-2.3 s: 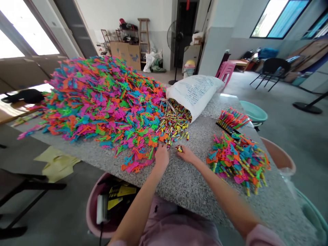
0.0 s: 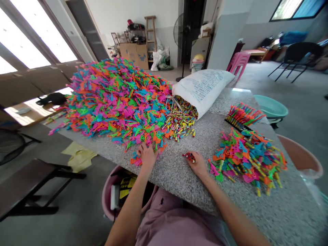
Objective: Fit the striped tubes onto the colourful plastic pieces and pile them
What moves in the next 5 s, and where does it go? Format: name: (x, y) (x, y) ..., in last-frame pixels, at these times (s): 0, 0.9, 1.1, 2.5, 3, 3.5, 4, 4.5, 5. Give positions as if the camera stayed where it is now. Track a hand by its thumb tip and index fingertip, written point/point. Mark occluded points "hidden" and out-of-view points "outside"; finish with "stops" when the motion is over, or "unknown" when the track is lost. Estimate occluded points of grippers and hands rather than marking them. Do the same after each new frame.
bunch of striped tubes: (190, 158) (198, 173) (197, 177) (189, 161) (205, 168) (212, 175) (213, 176) (209, 180) (248, 178)
green and pink plastic pieces: (146, 147) (176, 164) (178, 164) hidden hidden hidden hidden hidden hidden
orange and blue plastic pieces: hidden hidden hidden (180, 154) (188, 164) (184, 165) (185, 166) (186, 168) (226, 158)
left hand: (158, 149)/(153, 146) (180, 162)/(177, 164) (184, 164)/(181, 166) (181, 157)/(180, 157) (183, 157)/(190, 157) (186, 161)/(183, 155) (189, 162)/(184, 156) (188, 163)/(183, 157) (177, 164)/(173, 155)
right hand: (187, 158)/(187, 154) (193, 174)/(187, 165) (198, 182)/(185, 167) (182, 161)/(184, 156) (193, 167)/(193, 165) (201, 173)/(200, 170) (201, 176)/(200, 174) (200, 179)/(199, 179) (235, 173)/(236, 170)

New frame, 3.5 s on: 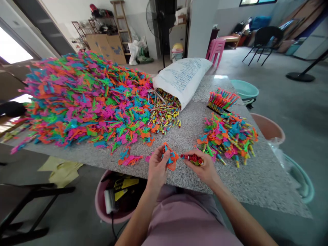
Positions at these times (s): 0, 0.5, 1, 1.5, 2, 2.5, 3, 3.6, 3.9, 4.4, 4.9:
bunch of striped tubes: (194, 159) (195, 160) (193, 164) (225, 155) (181, 163) (187, 162) (194, 160) (197, 161) (195, 165) (212, 157) (184, 159)
orange and blue plastic pieces: (170, 156) (171, 157) (172, 158) (207, 142) hidden hidden hidden hidden hidden hidden hidden
pink plastic pieces: (148, 159) (148, 159) (148, 159) (157, 155) (163, 164) (170, 156) (173, 156) (176, 157) (178, 156) (214, 140) hidden
orange and pink plastic pieces: (130, 161) (130, 161) (130, 161) (130, 161) (130, 161) (130, 161) (130, 161) (130, 161) (130, 161) (131, 163) (166, 159)
left hand: (169, 151)/(167, 147) (172, 152)/(168, 147) (172, 153)/(167, 149) (164, 156)/(160, 149) (163, 159)/(159, 161) (173, 155)/(169, 151) (176, 155)/(175, 155) (179, 157)/(177, 157) (181, 156)/(182, 155) (132, 167)/(130, 162) (173, 161)/(173, 156)
right hand: (184, 160)/(183, 158) (184, 162)/(184, 161) (184, 165)/(184, 166) (215, 153)/(216, 151) (174, 164)/(175, 162) (179, 161)/(179, 159) (184, 160)/(185, 159) (187, 160)/(188, 157) (189, 163)/(186, 162) (206, 156)/(207, 149) (175, 158)/(176, 156)

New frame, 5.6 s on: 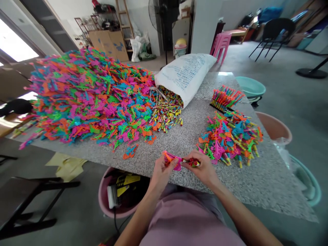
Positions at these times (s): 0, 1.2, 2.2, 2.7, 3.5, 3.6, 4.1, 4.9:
bunch of striped tubes: (193, 163) (193, 161) (197, 165) (228, 153) (180, 145) (182, 147) (189, 152) (195, 160)
blue and orange plastic pieces: (131, 151) (169, 159) (177, 158) (226, 136) hidden hidden hidden hidden
orange and green plastic pieces: hidden (149, 140) (149, 140) (147, 137) (169, 146) (171, 147) (172, 158) (175, 162)
left hand: (179, 159)/(177, 164) (168, 155)/(163, 152) (181, 158)/(179, 155) (159, 143)/(154, 135) (168, 149)/(168, 146) (170, 151)/(169, 145) (176, 154)/(175, 145) (178, 159)/(176, 154)
right hand: (180, 163)/(183, 163) (182, 161)/(182, 156) (185, 164)/(184, 162) (221, 147)/(223, 143) (170, 144)/(171, 146) (170, 145)/(171, 148) (181, 155)/(177, 148) (184, 159)/(183, 156)

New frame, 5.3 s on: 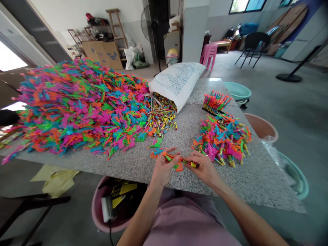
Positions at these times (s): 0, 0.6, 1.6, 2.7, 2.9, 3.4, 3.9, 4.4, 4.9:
bunch of striped tubes: (193, 164) (183, 153) (180, 156) hidden hidden hidden hidden hidden hidden
green plastic piece: (156, 143) (155, 143) (162, 156) (215, 125) hidden hidden hidden hidden hidden
blue and orange plastic pieces: (156, 153) (156, 153) hidden (157, 153) (158, 154) (163, 158) (165, 159) (223, 125) hidden
left hand: (179, 157)/(176, 149) (155, 145)/(152, 144) (166, 155)/(166, 155) (158, 156)/(153, 154) (164, 154)/(162, 153) (165, 156)/(164, 155) (169, 158)/(166, 157) (164, 143)/(155, 135) (157, 133)/(148, 126)
right hand: (184, 164)/(180, 161) (176, 152)/(173, 147) (171, 157)/(171, 155) (215, 130)/(217, 121) (177, 153)/(173, 145) (174, 157)/(171, 153) (175, 161)/(172, 157) (217, 130)/(220, 124) (162, 120)/(164, 115)

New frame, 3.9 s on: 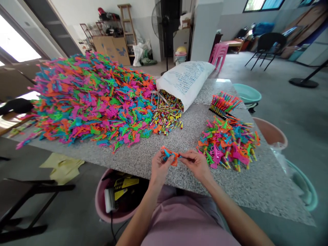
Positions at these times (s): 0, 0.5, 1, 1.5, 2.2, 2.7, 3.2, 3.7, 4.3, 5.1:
bunch of striped tubes: hidden hidden hidden (176, 135) (180, 135) (171, 144) (179, 140) (176, 124) (172, 142) (178, 143)
blue and orange plastic pieces: (171, 156) (232, 127) hidden hidden hidden hidden hidden hidden hidden hidden
left hand: (175, 156)/(171, 155) (169, 141)/(160, 132) (162, 131)/(153, 123) (164, 136)/(165, 131) (164, 144)/(163, 141) (167, 145)/(170, 146) (160, 138)/(159, 135) (164, 137)/(163, 135) (163, 143)/(164, 141) (180, 153)/(177, 140)
right hand: (180, 159)/(177, 156) (225, 132)/(228, 126) (167, 118)/(170, 113) (178, 132)/(175, 129) (180, 135)/(181, 135) (172, 147)/(172, 144) (175, 140)/(175, 140) (177, 125)/(175, 125) (167, 141)/(166, 144) (175, 151)/(174, 146)

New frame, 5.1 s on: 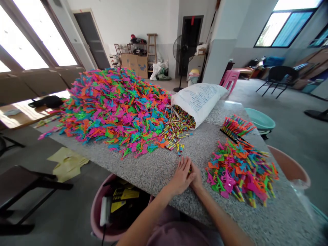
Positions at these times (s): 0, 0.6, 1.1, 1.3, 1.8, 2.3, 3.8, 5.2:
bunch of striped tubes: (190, 160) (195, 162) (198, 172) (202, 178) (199, 185) (204, 183) (209, 182) (216, 166)
blue and orange plastic pieces: hidden (171, 153) (176, 167) (180, 171) (184, 172) (187, 169) (189, 170) hidden
left hand: (191, 171)/(189, 156) (173, 156)/(174, 151) (182, 168)/(182, 168) (184, 171)/(184, 171) (190, 173)/(189, 173) (193, 168)/(191, 168) (197, 172)/(194, 171) (162, 158)/(161, 155)
right hand: (185, 168)/(184, 162) (188, 165)/(188, 159) (188, 173)/(191, 169) (192, 178)/(194, 174) (198, 187)/(192, 180) (200, 185)/(196, 180) (201, 180)/(200, 174) (210, 166)/(212, 163)

